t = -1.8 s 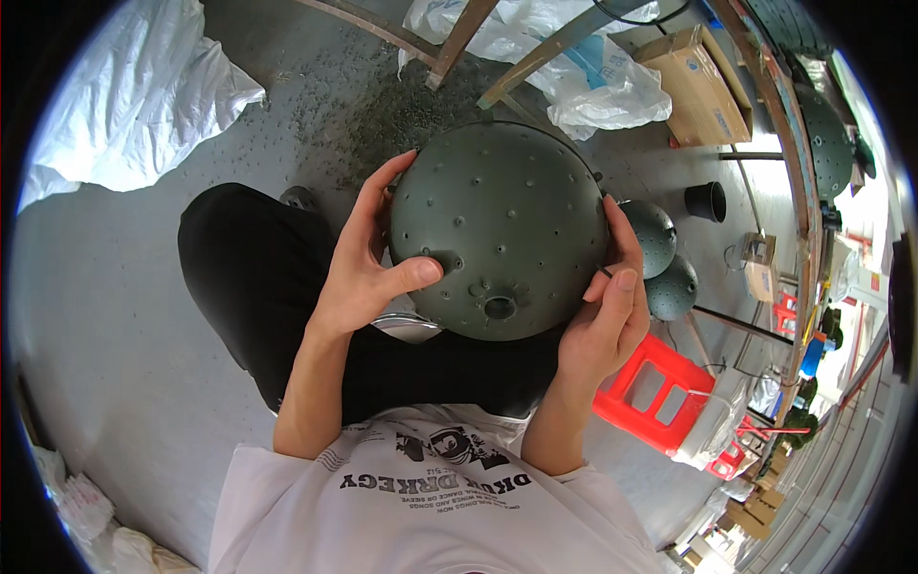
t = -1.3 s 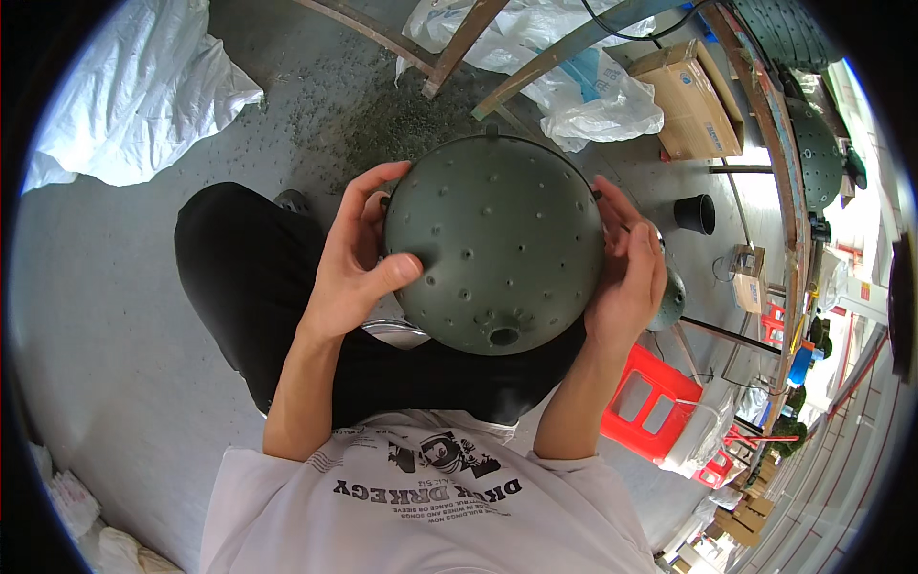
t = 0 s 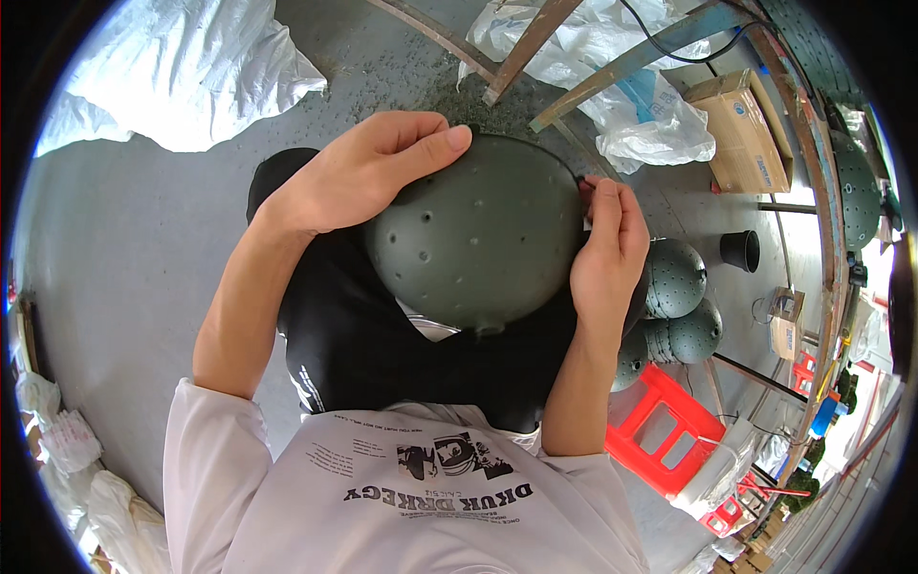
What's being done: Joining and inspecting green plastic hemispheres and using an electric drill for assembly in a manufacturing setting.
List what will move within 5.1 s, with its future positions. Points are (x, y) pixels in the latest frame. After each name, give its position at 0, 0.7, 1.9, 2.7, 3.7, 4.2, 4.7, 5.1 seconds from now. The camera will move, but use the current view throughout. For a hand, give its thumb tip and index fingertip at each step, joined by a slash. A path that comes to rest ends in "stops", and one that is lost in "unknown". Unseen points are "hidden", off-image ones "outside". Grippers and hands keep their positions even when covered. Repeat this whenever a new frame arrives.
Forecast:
green perforated plastic hemisphere: (476, 232) (474, 215) (470, 213) (469, 212) (425, 239) (416, 211) stops
small thin metal blade: (587, 182) (539, 262) hidden hidden hidden hidden hidden hidden
left hand: (463, 141)/(447, 179) (453, 91)/(464, 129) (455, 98)/(448, 146) (460, 93)/(467, 146) (395, 279)/(407, 206) (399, 277)/(409, 201) (400, 275)/(414, 205) (399, 266)/(412, 205)
right hand: (611, 183)/(588, 201) (535, 264)/(553, 276) (509, 244)/(527, 242) (517, 233)/(533, 234) (487, 265)/(504, 257) (489, 234)/(502, 229) (487, 230)/(499, 225) (482, 224)/(491, 221)

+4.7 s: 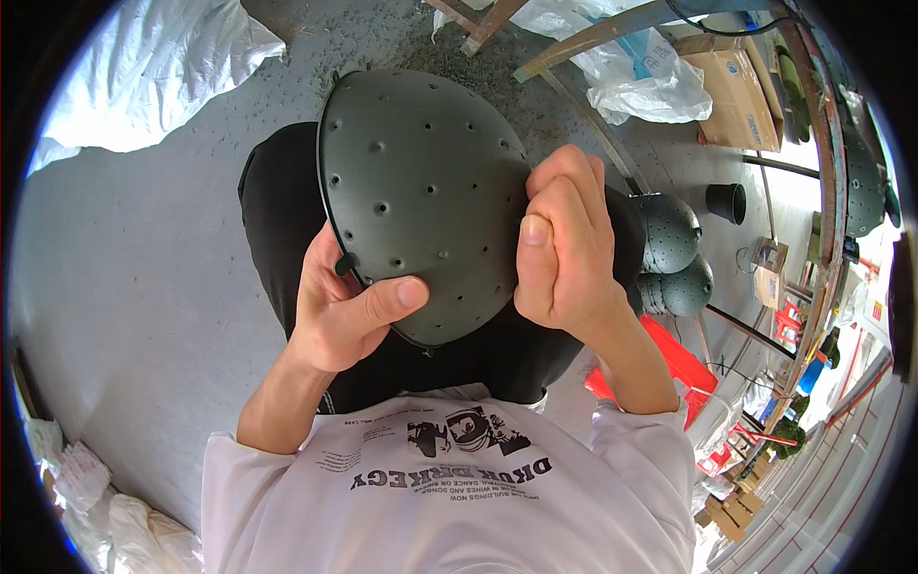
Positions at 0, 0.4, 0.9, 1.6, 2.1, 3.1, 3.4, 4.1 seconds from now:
green perforated plastic hemisphere: (425, 207) (421, 208) (455, 182) (485, 203) (505, 203) (542, 231) (529, 266) (516, 243)
small thin metal blade: hidden hidden hidden (640, 144) (661, 160) (669, 204) (646, 196) (571, 318)
left hand: (419, 290)/(422, 195) (417, 279)/(420, 195) (399, 280)/(392, 178) (354, 317)/(380, 192) (379, 317)/(370, 162) (449, 224)/(415, 155) (439, 278)/(453, 219) (453, 301)/(473, 237)
right hand: (514, 222)/(529, 217) (507, 215)/(521, 214) (568, 238)/(578, 234) (659, 145)/(634, 169) (681, 165)/(650, 182) (693, 211)/(657, 210) (685, 208)/(646, 211) (569, 326)/(585, 321)

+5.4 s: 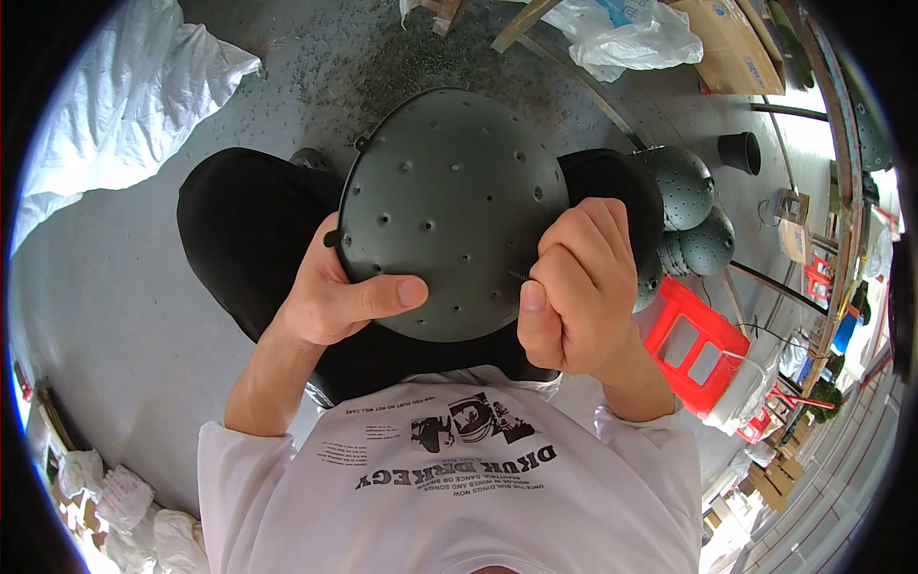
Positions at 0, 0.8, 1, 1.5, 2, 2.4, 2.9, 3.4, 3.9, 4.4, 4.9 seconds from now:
green perforated plastic hemisphere: (452, 214) (452, 211) (453, 209) (450, 202) (456, 197) (448, 196) (448, 201) (474, 199) (470, 216) (461, 219) (466, 245)
small thin metal blade: (522, 277) (525, 269) (527, 270) (565, 214) (600, 161) (625, 122) hidden hidden hidden hidden hidden
left hand: (416, 288)/(439, 214) (428, 289)/(447, 215) (433, 289)/(449, 217) (437, 288)/(452, 219) (404, 288)/(426, 204) (317, 304)/(384, 213) (344, 329)/(372, 199) (407, 272)/(339, 141) (401, 241)/(376, 152) (391, 212)/(370, 137) (411, 278)/(400, 193)
right hand: (519, 288)/(546, 282) (524, 281)/(549, 278) (524, 282)/(548, 276) (519, 272)/(543, 265) (553, 286)/(580, 279) (649, 125)/(612, 153) (608, 129)/(556, 113) (618, 138)/(571, 118) (594, 151)/(577, 168) (590, 168)/(573, 182) (584, 190)/(573, 204)

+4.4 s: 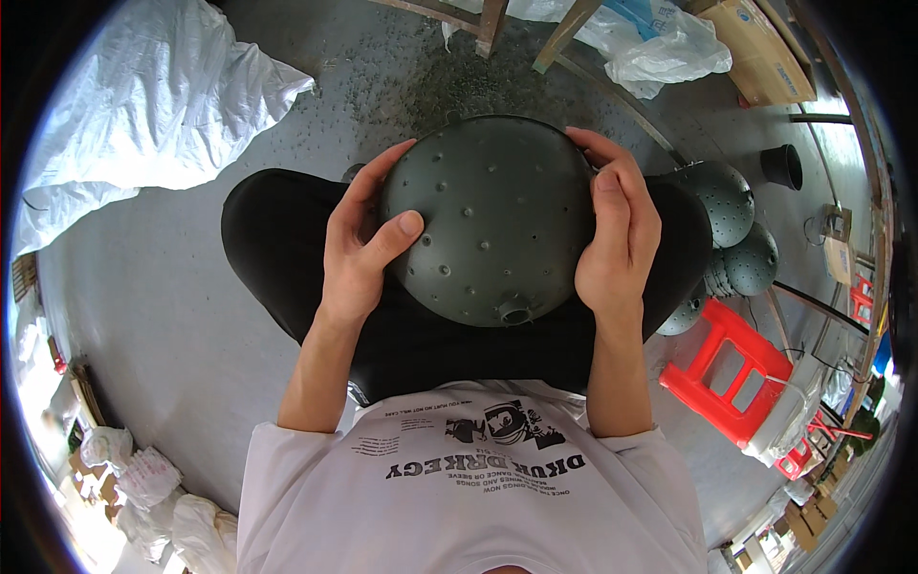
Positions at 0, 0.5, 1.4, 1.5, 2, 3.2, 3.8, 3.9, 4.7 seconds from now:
green perforated plastic hemisphere: (488, 221) (493, 245) (501, 227) (501, 226) (498, 224) (496, 223) (491, 224) (487, 223) (473, 206)
left hand: (422, 212)/(409, 149) (440, 272)/(436, 200) (454, 299)/(472, 249) (459, 298)/(476, 250) (463, 299)/(475, 250) (465, 296)/(477, 244) (472, 302)/(479, 251) (471, 299)/(477, 250) (461, 277)/(461, 235)
right hand: (606, 170)/(593, 185) (602, 192)/(593, 206) (562, 295)/(575, 297) (558, 296)/(574, 294) (549, 291)/(569, 292) (544, 286)/(564, 286) (537, 293)/(556, 288) (535, 289)/(554, 284) (523, 253)/(544, 255)

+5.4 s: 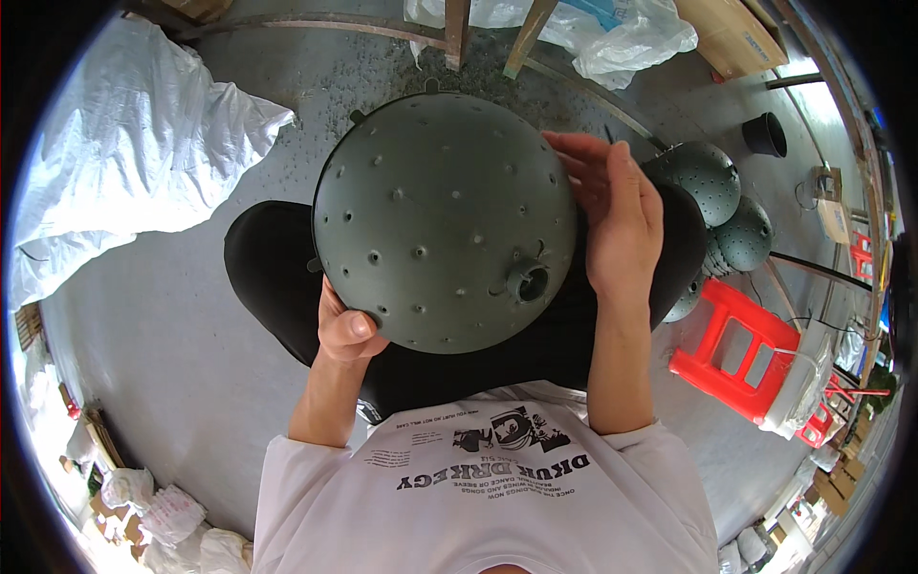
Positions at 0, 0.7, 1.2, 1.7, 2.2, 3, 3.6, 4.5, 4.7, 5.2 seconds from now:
green perforated plastic hemisphere: (445, 222) (504, 229) (496, 243) (500, 239) (502, 239) (491, 241) (493, 270) (487, 249) stops
small thin metal blade: (610, 136) (616, 120) (557, 128) (553, 131) (556, 131) (544, 134) (521, 148) (552, 277) (557, 309) (548, 299)
left hand: (365, 326)/(383, 235) (426, 355)/(397, 215) (405, 286)/(418, 217) (421, 238)/(418, 189) (424, 235)/(422, 191) (438, 247)/(426, 217) (441, 312)/(460, 266) (455, 327)/(473, 260) (458, 322)/(473, 252) (469, 317)/(481, 261)
right hand: (630, 143)/(568, 134) (636, 124)/(586, 127) (576, 125)/(546, 144) (568, 130)/(548, 152) (573, 128)/(552, 150) (559, 132)/(540, 154) (540, 137)/(529, 172) (571, 315)/(592, 322) (560, 320)/(582, 325) (549, 308)/(570, 314)

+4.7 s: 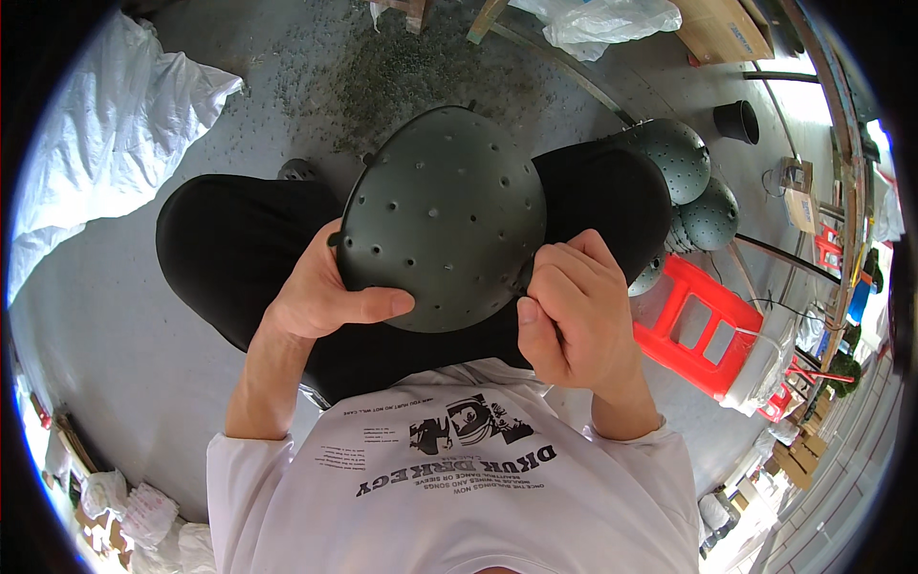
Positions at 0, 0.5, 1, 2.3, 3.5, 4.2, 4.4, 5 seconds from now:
green perforated plastic hemisphere: (443, 220) (446, 219) (441, 204) (367, 135) (351, 159) (349, 151) (348, 155) (359, 157)
small thin metal blade: (521, 293) (510, 281) hidden (429, 264) (378, 312) hidden hidden hidden
left hand: (409, 307)/(427, 228) (421, 301)/(435, 238) (390, 288)/(410, 210) (309, 260)/(348, 179) (336, 290)/(352, 199) (331, 269)/(343, 179) (331, 265)/(345, 176) (333, 249)/(344, 178)
right hand: (524, 305)/(549, 311) (512, 291)/(535, 298) (547, 241)/(568, 265) (438, 268)/(452, 262) (411, 307)/(431, 299) (393, 284)/(406, 280) (394, 291)/(407, 284) (697, 134)/(690, 119)

